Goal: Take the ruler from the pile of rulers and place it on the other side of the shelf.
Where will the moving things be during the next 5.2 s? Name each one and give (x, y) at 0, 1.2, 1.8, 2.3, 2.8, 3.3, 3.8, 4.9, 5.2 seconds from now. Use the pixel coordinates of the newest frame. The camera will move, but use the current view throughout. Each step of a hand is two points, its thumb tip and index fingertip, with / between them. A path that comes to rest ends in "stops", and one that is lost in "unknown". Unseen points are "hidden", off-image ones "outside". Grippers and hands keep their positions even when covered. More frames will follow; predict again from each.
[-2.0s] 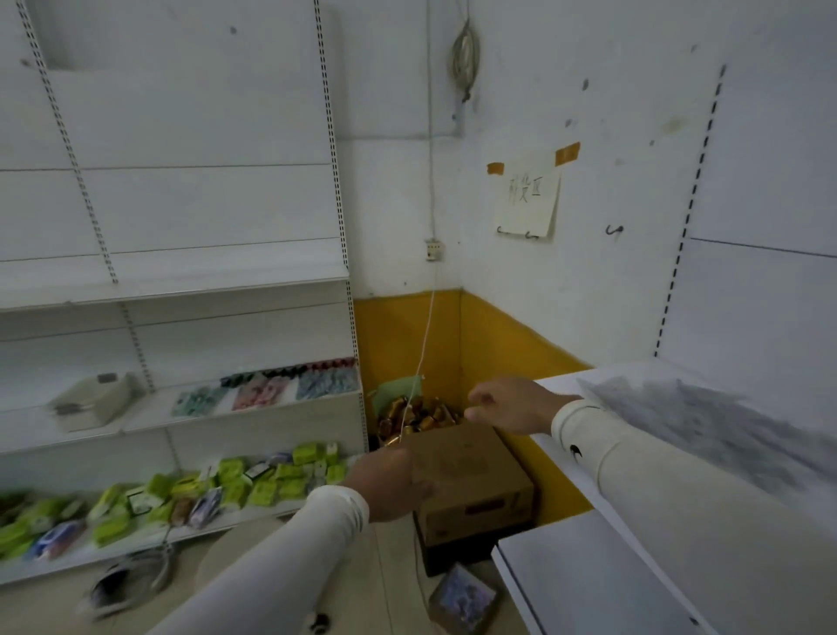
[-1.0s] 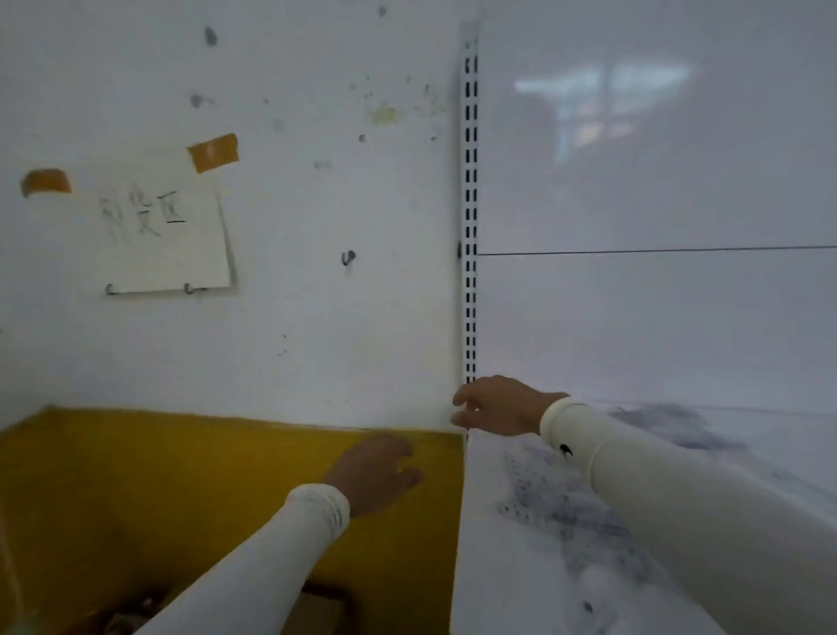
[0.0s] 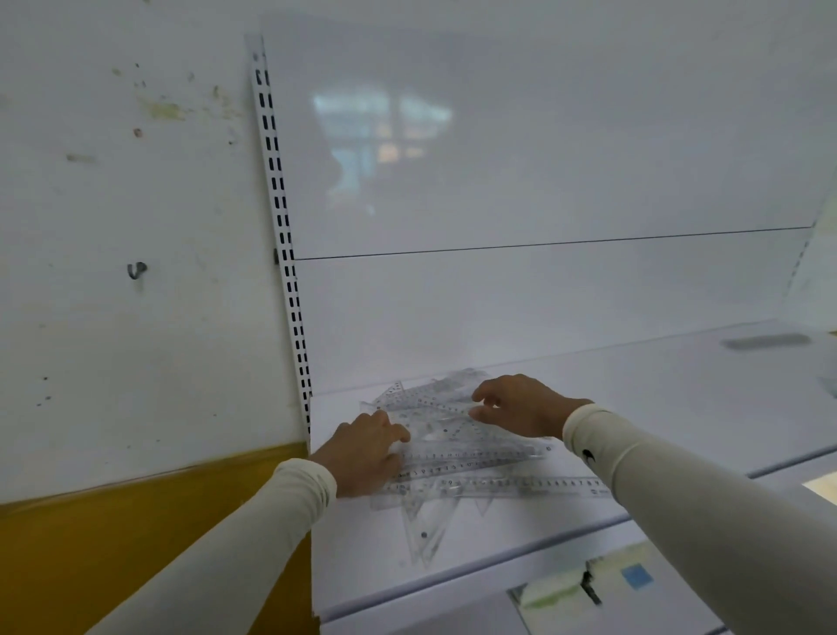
clear straight ruler: hidden (431, 451) (422, 460) (596, 475) outside outside outside (823, 319) (783, 331)
clear straight ruler: hidden (437, 394) (412, 407) (591, 404) outside outside outside (830, 308) (823, 307)
left hand: (400, 452)/(408, 433) (378, 455)/(379, 434) (374, 466)/(378, 444) (561, 464)/(549, 441) outside outside outside (815, 321)/(771, 321) (764, 332)/(741, 329)
right hand: (469, 408)/(475, 399) (450, 396)/(458, 396) (419, 416)/(428, 391) (605, 412)/(604, 391) outside outside outside outside/(825, 305) outside/(818, 304)

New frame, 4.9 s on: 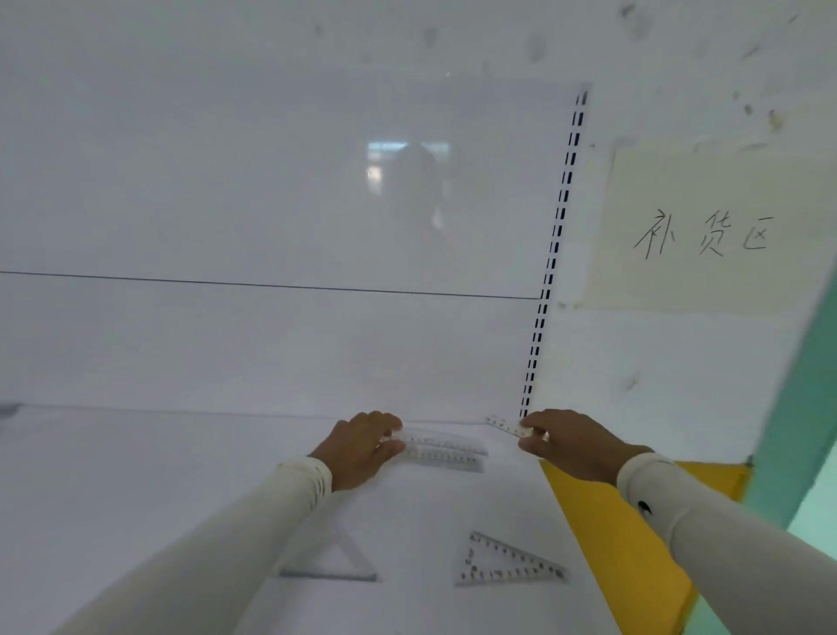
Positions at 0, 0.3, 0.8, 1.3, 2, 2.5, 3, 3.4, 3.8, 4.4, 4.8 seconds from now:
clear straight ruler: (509, 427) (512, 423) (473, 417) (374, 432) (364, 443) hidden hidden hidden hidden hidden hidden
left hand: (401, 441)/(398, 427) (397, 440)/(398, 428) (379, 440)/(374, 411) (313, 474)/(304, 448) (312, 470)/(305, 447) (188, 532)/(168, 514) outside unknown
right hand: (521, 435)/(519, 421) (520, 432)/(522, 417) (482, 423)/(484, 409) (381, 435)/(384, 417) (372, 446)/(379, 422) (214, 463)/(219, 442) outside outside outside outside outside

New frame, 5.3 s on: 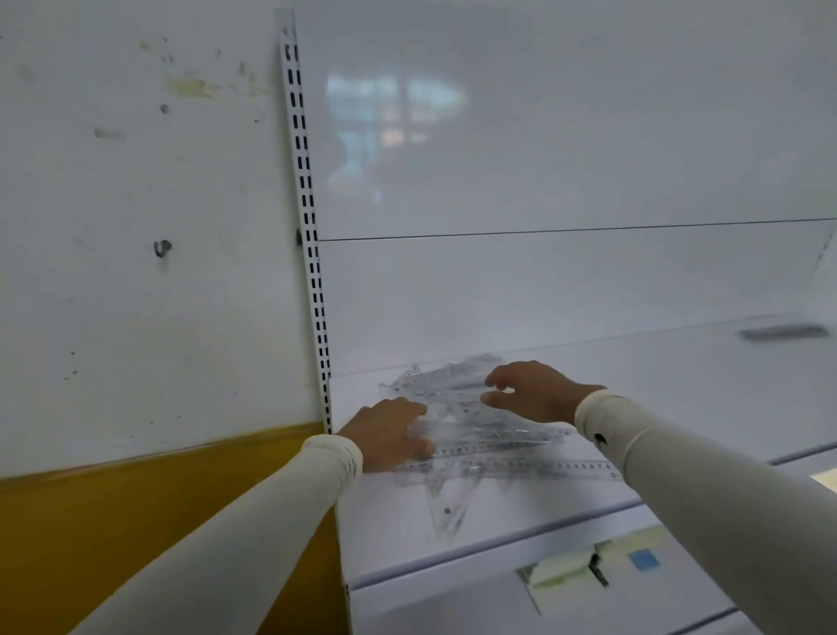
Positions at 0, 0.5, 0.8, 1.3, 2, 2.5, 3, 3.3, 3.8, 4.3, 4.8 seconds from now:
clear triangular ruler: hidden (413, 397) (364, 404) (360, 419) (421, 413) (524, 399) (751, 421) outside outside outside outside
clear straight ruler: hidden hidden hidden (427, 409) (458, 372) (587, 358) outside outside outside outside outside
left hand: (438, 443)/(428, 408) (403, 403)/(399, 391) (358, 415)/(350, 401) (346, 435)/(338, 413) (412, 434)/(408, 400) (541, 416)/(532, 385) (810, 426)/(792, 397) outside outside outside outside
right hand: (482, 394)/(487, 383) (476, 399)/(478, 383) (447, 452)/(444, 423) (439, 422)/(443, 402) (465, 384)/(473, 364) (599, 373)/(597, 353) outside outside outside outside outside

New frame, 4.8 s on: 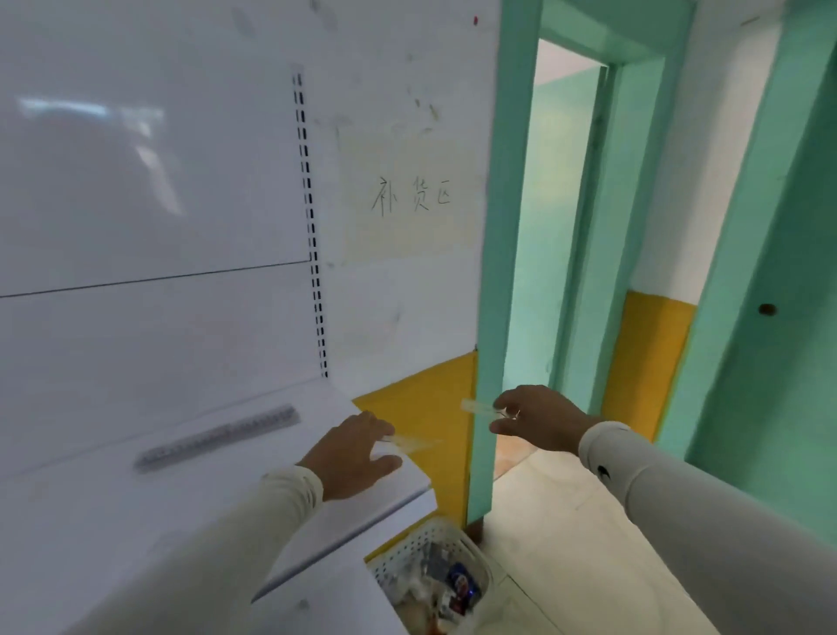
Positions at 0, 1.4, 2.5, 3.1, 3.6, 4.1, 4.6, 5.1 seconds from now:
clear triangular ruler: (408, 444) (337, 470) (332, 483) (332, 483) (332, 483) (332, 483) hidden hidden
clear straight ruler: (485, 410) (353, 387) (228, 417) (161, 442) (160, 450) (193, 439) hidden hidden
left hand: (402, 453)/(396, 427) (344, 465)/(333, 441) (139, 489)/(111, 476) (90, 513)/(67, 490) (90, 512)/(67, 491) (74, 540)/(32, 532) outside unknown
right hand: (487, 423)/(494, 405) (357, 393)/(355, 381) (237, 424)/(236, 406) (172, 445)/(173, 426) (168, 457)/(173, 430) (104, 443)/(117, 427) outside unknown

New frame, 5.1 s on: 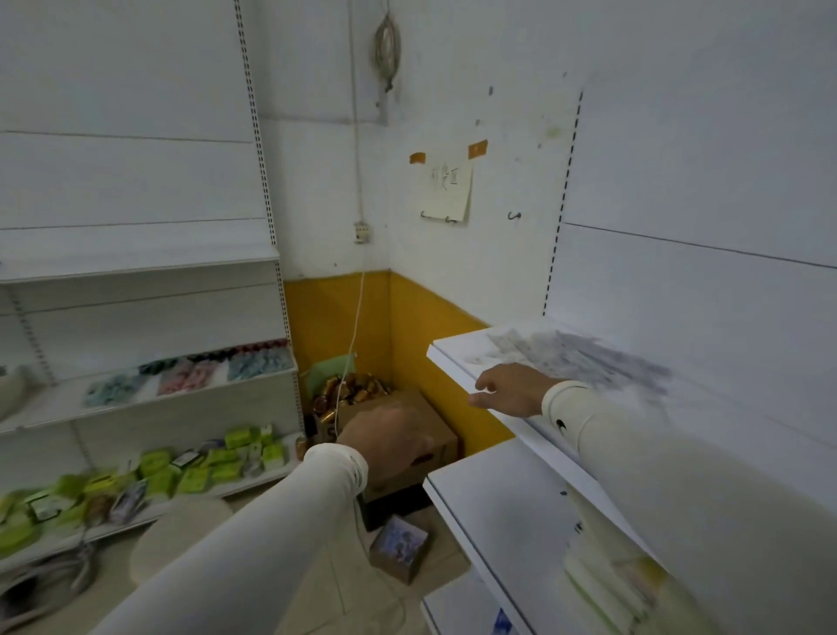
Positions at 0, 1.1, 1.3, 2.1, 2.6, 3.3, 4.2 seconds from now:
clear straight ruler: hidden hidden hidden hidden (525, 337) (519, 338) (650, 596)
clear straight ruler: hidden hidden hidden hidden (573, 353) (565, 336) (806, 579)
left hand: (422, 435)/(418, 437) (457, 309)/(461, 306) (489, 313)/(499, 310) (525, 348)/(535, 350) (508, 327)/(525, 326) (503, 329)/(519, 330) (621, 524)/(674, 546)
right hand: (466, 397)/(476, 386) (472, 291)/(487, 294) (510, 300)/(532, 306) (572, 354)/(604, 369) (582, 365)/(602, 372) (576, 343)/(588, 353) outside

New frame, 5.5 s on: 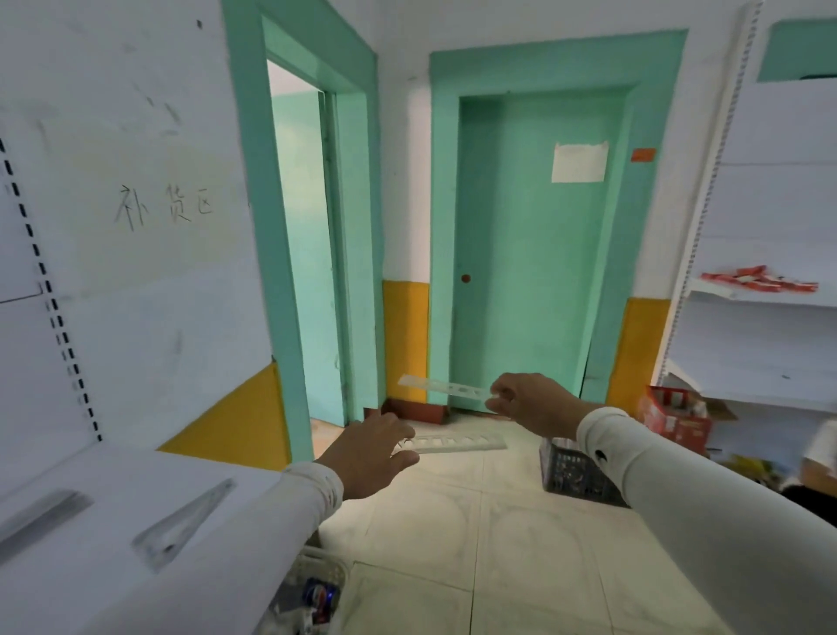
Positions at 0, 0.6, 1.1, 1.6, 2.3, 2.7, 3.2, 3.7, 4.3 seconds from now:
clear straight ruler: (452, 443) (271, 387) (22, 517) (12, 531) outside hidden hidden hidden hidden
clear straight ruler: (446, 388) (270, 354) (46, 446) (52, 449) outside outside outside hidden hidden
left hand: (418, 447)/(415, 428) (246, 403)/(231, 396) outside outside outside outside outside unknown
right hand: (485, 400)/(494, 397) (302, 352)/(307, 352) (111, 420)/(118, 421) (117, 420)/(125, 421) outside outside outside unknown

